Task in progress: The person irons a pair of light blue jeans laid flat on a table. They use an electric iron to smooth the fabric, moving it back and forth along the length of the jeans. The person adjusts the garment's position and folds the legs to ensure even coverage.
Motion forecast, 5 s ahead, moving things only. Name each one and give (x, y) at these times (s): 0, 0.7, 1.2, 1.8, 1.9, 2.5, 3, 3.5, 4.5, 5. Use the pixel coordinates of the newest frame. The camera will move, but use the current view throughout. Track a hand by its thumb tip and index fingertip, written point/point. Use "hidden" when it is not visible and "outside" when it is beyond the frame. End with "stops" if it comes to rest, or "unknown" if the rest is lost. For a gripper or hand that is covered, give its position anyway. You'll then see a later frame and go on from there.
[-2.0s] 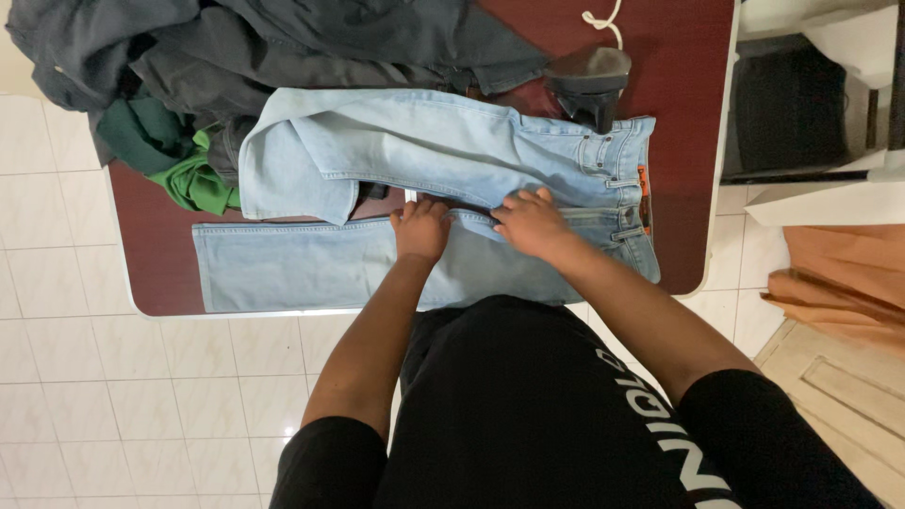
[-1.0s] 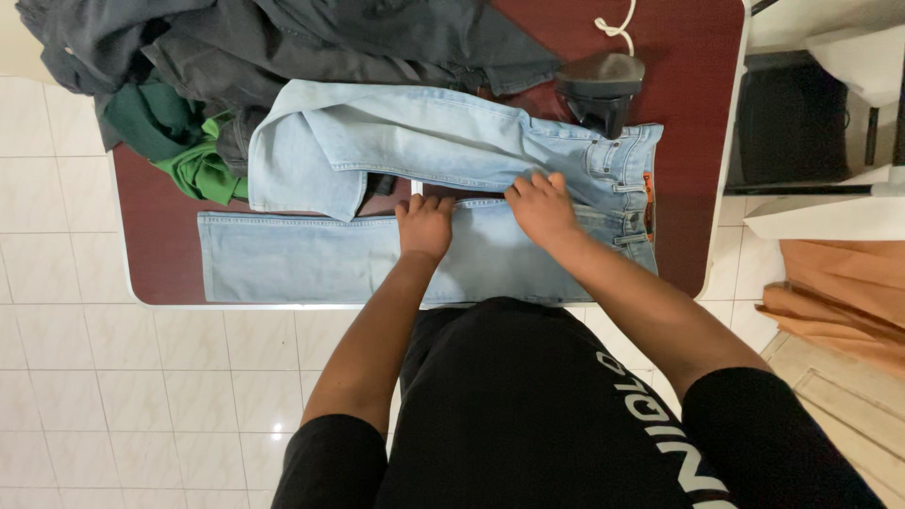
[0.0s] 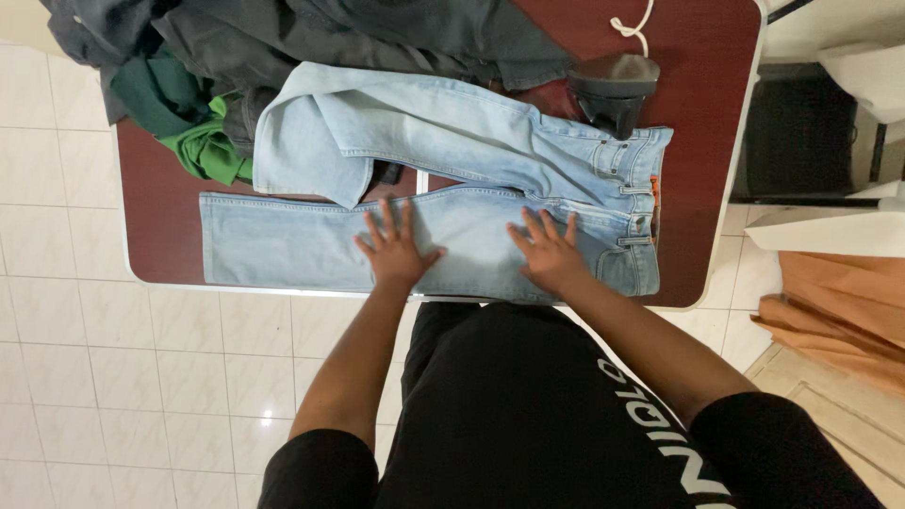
left hand: (445, 254)/(405, 201) (464, 301)/(464, 291) (472, 299)/(466, 281) (425, 249)/(382, 231) (411, 243)/(369, 231) (458, 283)/(449, 239) (393, 281)/(364, 220) (310, 244)/(281, 207) (312, 284)/(285, 257) (306, 295)/(271, 273)
right hand: (522, 272)/(509, 228) (534, 304)/(533, 298) (547, 298)/(543, 269) (563, 285)/(584, 237) (563, 284)/(584, 237) (486, 287)/(466, 258) (424, 264)/(425, 212) (391, 263)/(411, 208) (321, 250)/(295, 243) (283, 247)/(253, 244)

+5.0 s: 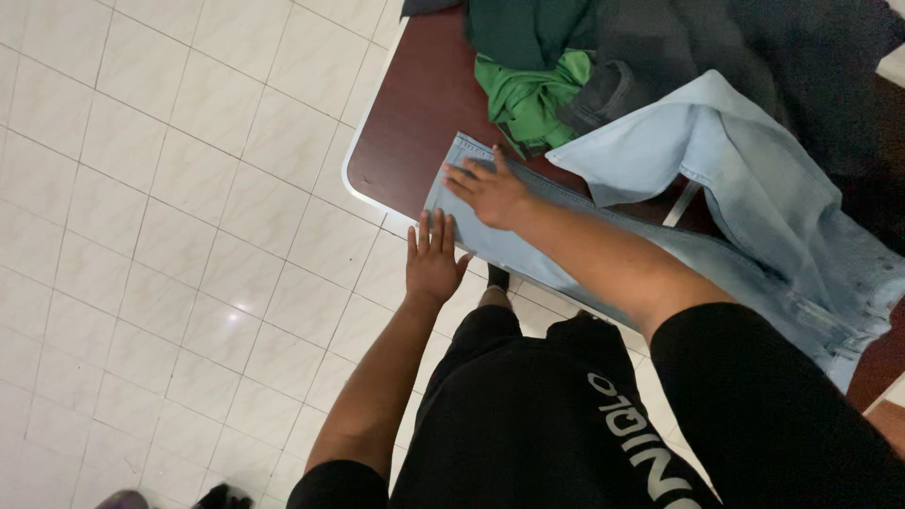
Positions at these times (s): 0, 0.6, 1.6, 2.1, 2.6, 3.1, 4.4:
left hand: (469, 254)/(445, 215) (519, 276)/(511, 231) (606, 313)/(608, 292) (644, 331)/(655, 298) (644, 346)/(645, 328) (612, 321)/(614, 300) (600, 312)/(586, 265)
right hand: (477, 198)/(446, 178) (530, 255)/(526, 217) (686, 302)/(703, 266) (707, 323)/(729, 285) (678, 286)/(654, 259) (652, 280)/(627, 257) (640, 270)/(620, 240)

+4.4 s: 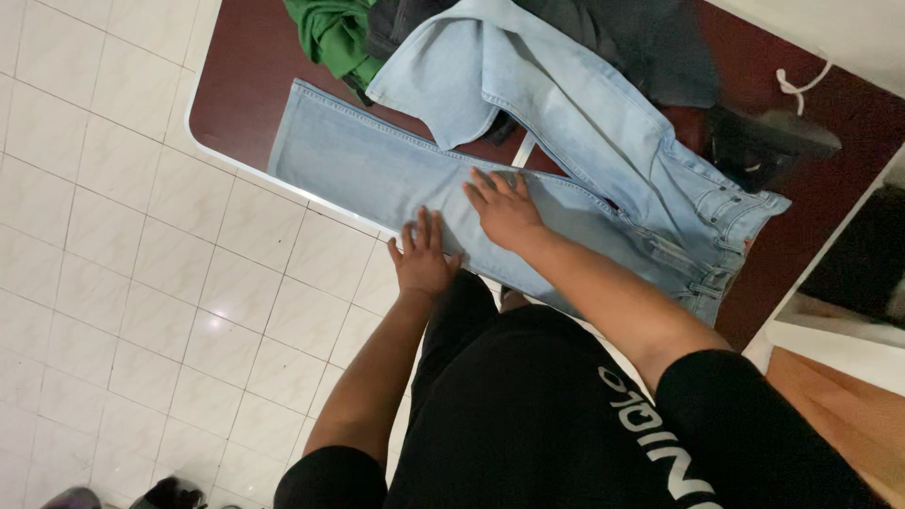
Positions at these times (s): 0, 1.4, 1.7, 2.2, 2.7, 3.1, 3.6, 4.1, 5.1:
black electric iron: (761, 148) (759, 136) (778, 135) outside (790, 267) (754, 283) (633, 299) (609, 286) (612, 292)
left hand: (459, 259)/(438, 213) (518, 274)/(531, 258) (517, 271)/(530, 258) (515, 273)/(527, 257) (516, 273)/(527, 255) (514, 273)/(526, 255) (504, 279)/(506, 242) (481, 283)/(479, 244) (446, 270)/(463, 238)
right hand: (486, 211)/(464, 184) (704, 147)/(740, 147) (729, 139)/(741, 141) (838, 157)/(857, 154) (728, 261)/(754, 267) (701, 283)/(720, 287) (600, 291)/(618, 282) (578, 285)/(605, 278) (599, 271)/(624, 265)

